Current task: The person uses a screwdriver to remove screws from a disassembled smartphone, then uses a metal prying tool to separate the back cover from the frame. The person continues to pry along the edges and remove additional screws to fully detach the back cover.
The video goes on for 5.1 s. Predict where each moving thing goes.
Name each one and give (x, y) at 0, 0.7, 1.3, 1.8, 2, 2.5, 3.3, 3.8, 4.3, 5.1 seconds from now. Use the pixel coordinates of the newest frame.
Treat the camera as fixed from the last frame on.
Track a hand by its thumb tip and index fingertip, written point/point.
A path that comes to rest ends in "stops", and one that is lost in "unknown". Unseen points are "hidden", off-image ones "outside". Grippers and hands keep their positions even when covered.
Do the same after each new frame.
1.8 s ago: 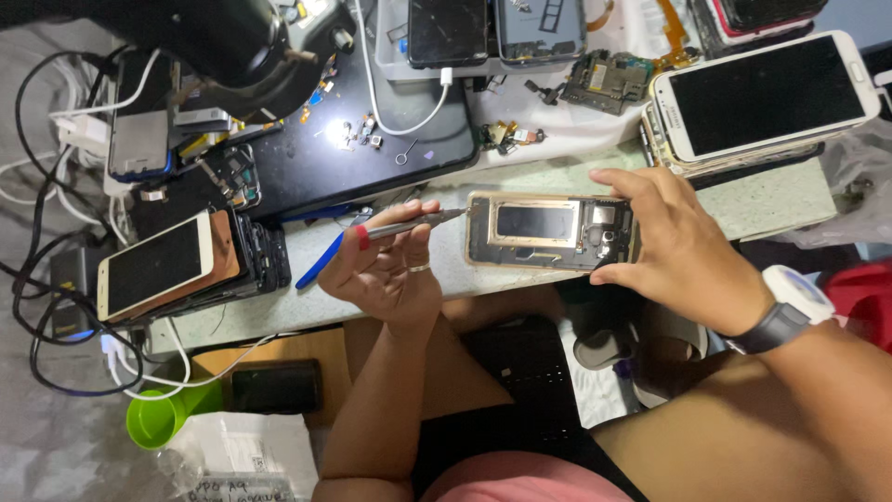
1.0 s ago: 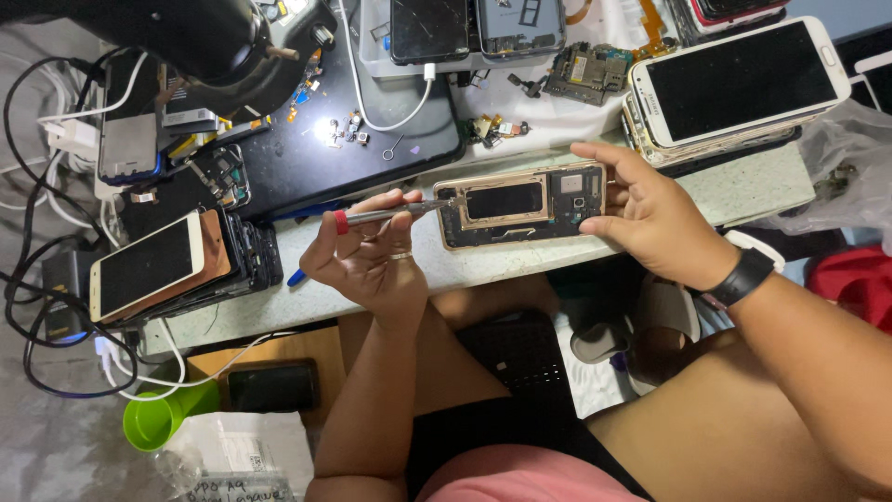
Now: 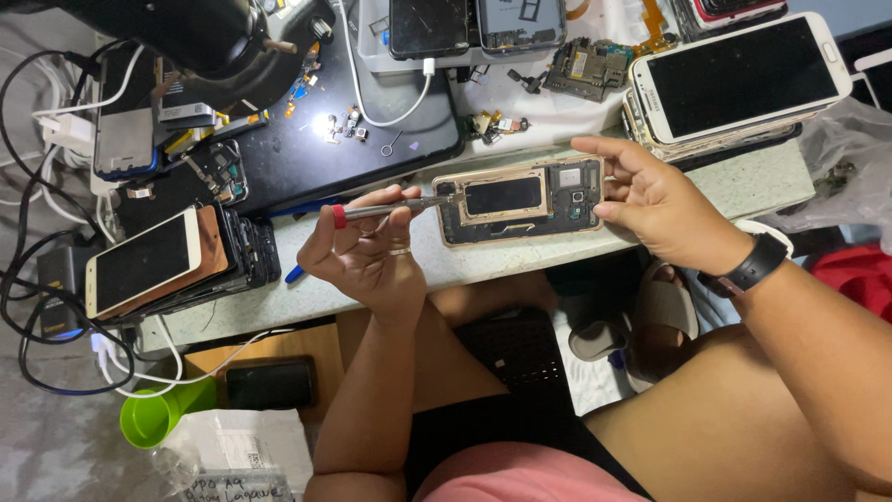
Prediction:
gold-framed disassembled smartphone: (519, 201) (523, 204) (489, 221) (500, 219) (500, 219) (500, 223) (506, 215) stops
red-capped precision screwdriver: (392, 208) (340, 205) (356, 230) (362, 242) (362, 242) (362, 242) (362, 242) (351, 230) (329, 244) (329, 244)
metal prying tool: hidden (360, 219) (360, 219) (360, 219) (360, 219) (360, 219) (330, 234) (330, 240) (304, 262) (405, 267)
left hand: (406, 216)/(331, 209) (336, 220)/(304, 232) (365, 239)/(358, 235) (324, 244)/(316, 237) (321, 259)/(317, 247) (321, 262)/(313, 259) (323, 270)/(342, 253) (352, 247)/(337, 236) (319, 233)/(331, 233) (460, 237)/(456, 218)
right hand: (596, 217)/(574, 144) (572, 212)/(561, 155) (514, 266)/(518, 174) (531, 270)/(530, 177) (531, 270)/(530, 179) (525, 270)/(519, 182) (492, 268)/(480, 193) (524, 257)/(520, 165) (522, 240)/(514, 166) (537, 208)/(533, 195)

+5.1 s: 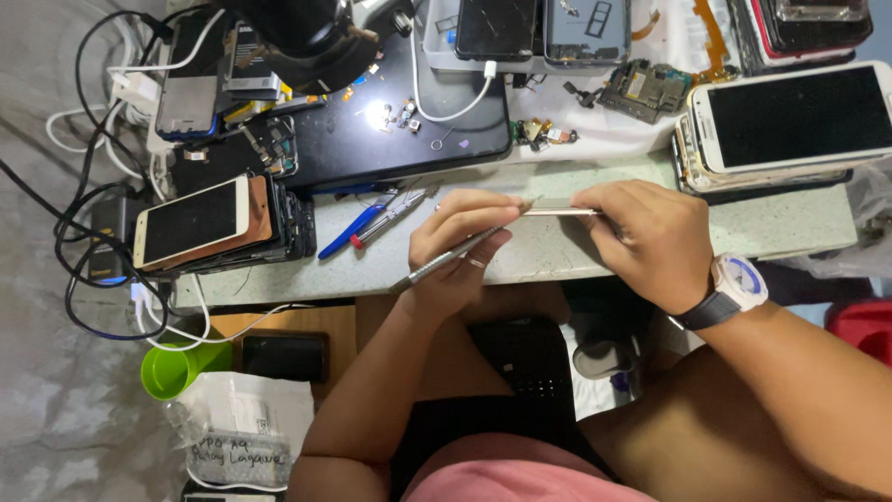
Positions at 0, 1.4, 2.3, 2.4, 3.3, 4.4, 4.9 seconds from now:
gold-framed disassembled smartphone: (549, 213) (554, 204) (558, 192) (558, 195) (552, 196) (551, 190) (557, 191)
metal prying tool: (454, 252) (480, 240) (465, 254) (471, 250) (524, 231) (561, 187) (545, 187)
left hand: (510, 231)/(511, 211) (513, 221)/(513, 220) (509, 218)/(493, 218) (516, 219)/(499, 219) (573, 217)/(544, 212) (578, 198)/(574, 172) (583, 194)/(565, 173)
right hand: (584, 214)/(584, 200) (583, 202)/(583, 196) (579, 192)/(584, 180) (580, 196)/(585, 183) (577, 211)/(580, 192) stops

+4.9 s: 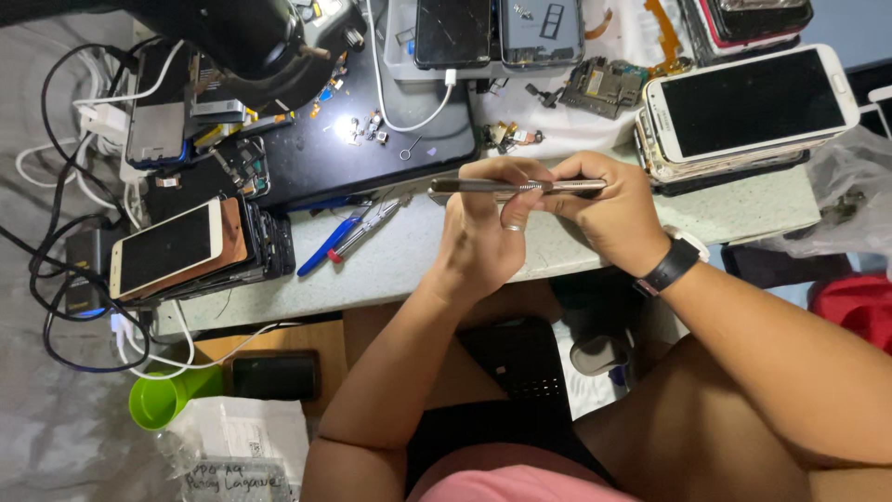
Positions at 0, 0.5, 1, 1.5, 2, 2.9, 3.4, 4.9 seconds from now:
gold-framed disassembled smartphone: (519, 188) (517, 199) (502, 209) (501, 210) (506, 210) (512, 194) stops
metal prying tool: (493, 185) (485, 213) (453, 237) (457, 238) (462, 223) (365, 218) (357, 216) (435, 252)
left hand: (536, 189)/(511, 169) (529, 204)/(508, 194) (498, 235)/(469, 224) (502, 236)/(473, 225) (504, 231)/(479, 211) (409, 203)/(373, 204) (403, 203)/(368, 194) (441, 235)/(436, 230)
right hand: (540, 203)/(547, 186) (544, 213)/(538, 190) (543, 226)/(514, 202) (537, 225)/(514, 202) (533, 227)/(518, 201) (541, 207)/(548, 172) (547, 190)/(555, 150) (544, 185)/(548, 146)

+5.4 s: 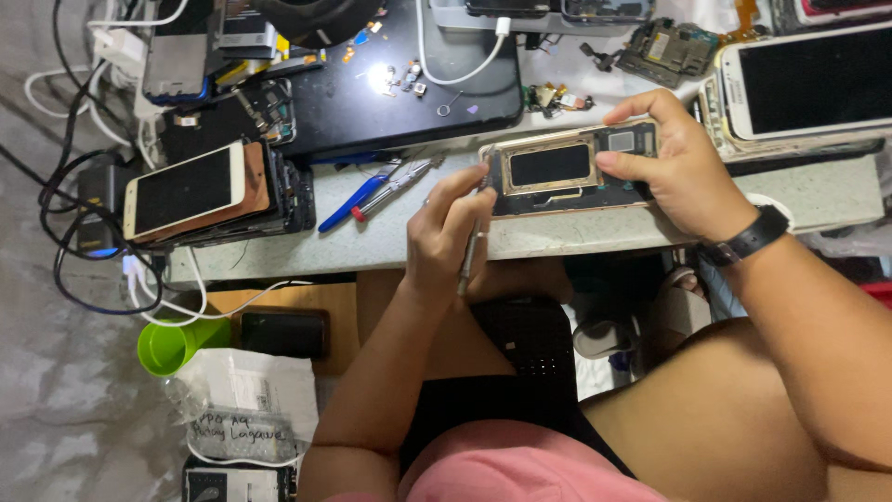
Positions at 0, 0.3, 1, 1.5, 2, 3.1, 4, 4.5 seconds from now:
gold-framed disassembled smartphone: (569, 170) (569, 166) (568, 170) (566, 171) (589, 161) (561, 164) (563, 162) (571, 163)
metal prying tool: (474, 227) (499, 246) (507, 242) (501, 244) (504, 259) (396, 185) (414, 217) (477, 244)
left hand: (484, 201)/(485, 197) (507, 227)/(520, 203) (528, 221)/(521, 189) (523, 215)/(519, 188) (531, 215)/(525, 193) (456, 172)/(436, 160) (467, 182)/(458, 180) (492, 201)/(500, 204)
right hand: (602, 161)/(610, 119) (605, 156)/(613, 118) (615, 140)/(604, 126) (614, 141)/(603, 130) (688, 132)/(622, 90) (573, 172)/(550, 139) (573, 175)/(555, 141) (591, 171)/(556, 137)

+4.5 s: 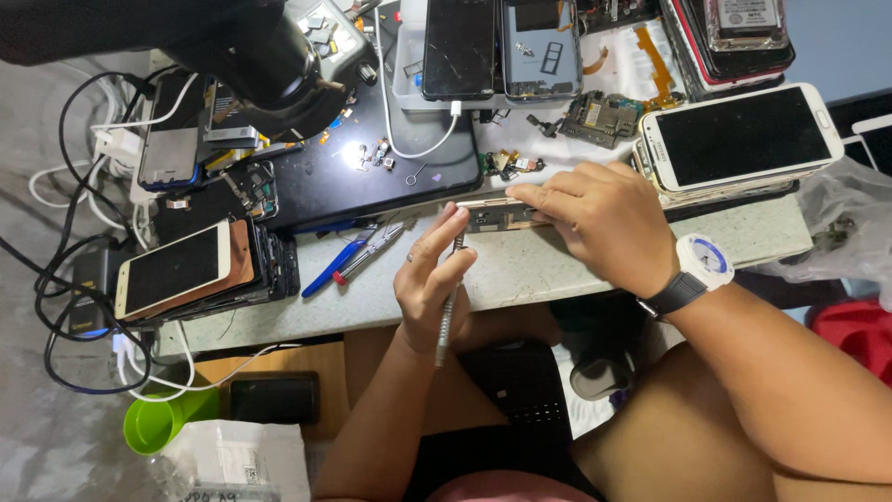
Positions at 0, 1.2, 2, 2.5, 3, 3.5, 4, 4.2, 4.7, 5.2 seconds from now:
gold-framed disassembled smartphone: (527, 212) (527, 212) (519, 211) (518, 214) (518, 213) (526, 234) stops
metal prying tool: (450, 290) (414, 269) (413, 276) (416, 274) (383, 234) (439, 264) (458, 273) (455, 272) (451, 249) (458, 231)
left hand: (461, 250)/(467, 252) (451, 245)/(428, 247) (452, 248)/(432, 248) (452, 240)/(437, 242) (438, 219)/(415, 215) (493, 258)/(469, 247) (498, 270)/(474, 262) (498, 268)/(471, 263) (493, 263)/(471, 246) (497, 258)/(475, 231)
right hand: (546, 217)/(510, 191) (540, 221)/(513, 190) (531, 223)/(511, 192) (542, 218)/(510, 197) (534, 223)/(515, 200) (543, 263)/(528, 230) (542, 272)/(524, 233) stops

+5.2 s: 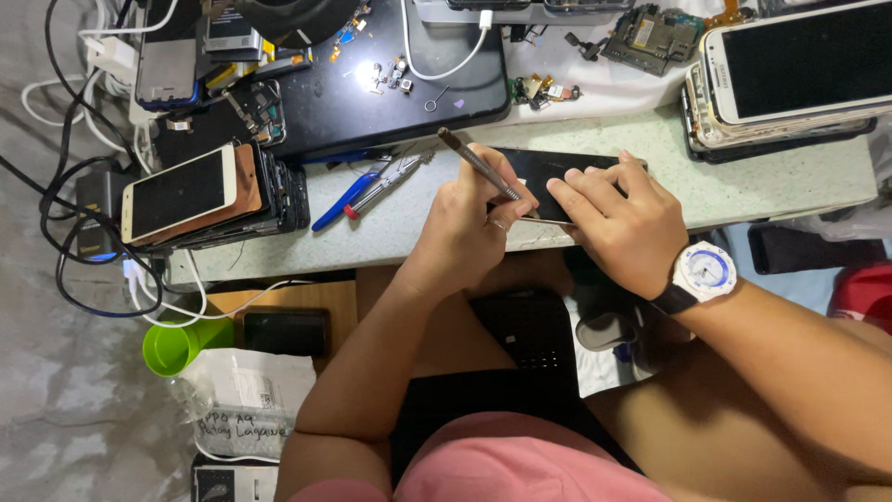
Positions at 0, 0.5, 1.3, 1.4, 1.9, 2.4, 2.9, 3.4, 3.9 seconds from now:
gold-framed disassembled smartphone: (557, 187) (556, 181) (524, 147) (530, 154) (536, 154) (561, 127) (565, 118) (567, 112) (582, 110)
metal prying tool: (484, 170) (438, 200) (402, 200) (398, 185) (375, 194) (461, 165) (435, 134) (441, 123) (455, 116)
left hand: (525, 203)/(503, 171) (465, 219)/(462, 210) (447, 178)/(450, 165) (449, 169)/(456, 157) (352, 184)/(423, 150) (517, 128)/(498, 97) (488, 105)/(482, 94) (496, 102)/(484, 87) (518, 90)/(503, 75)
right hand: (572, 227)/(554, 181) (575, 221)/(558, 177) (589, 157)/(627, 96) (592, 159)/(638, 87) (586, 130)/(592, 120) (603, 95)/(610, 91) (609, 88)/(629, 65) (607, 115)/(629, 53) (622, 82)/(641, 66)

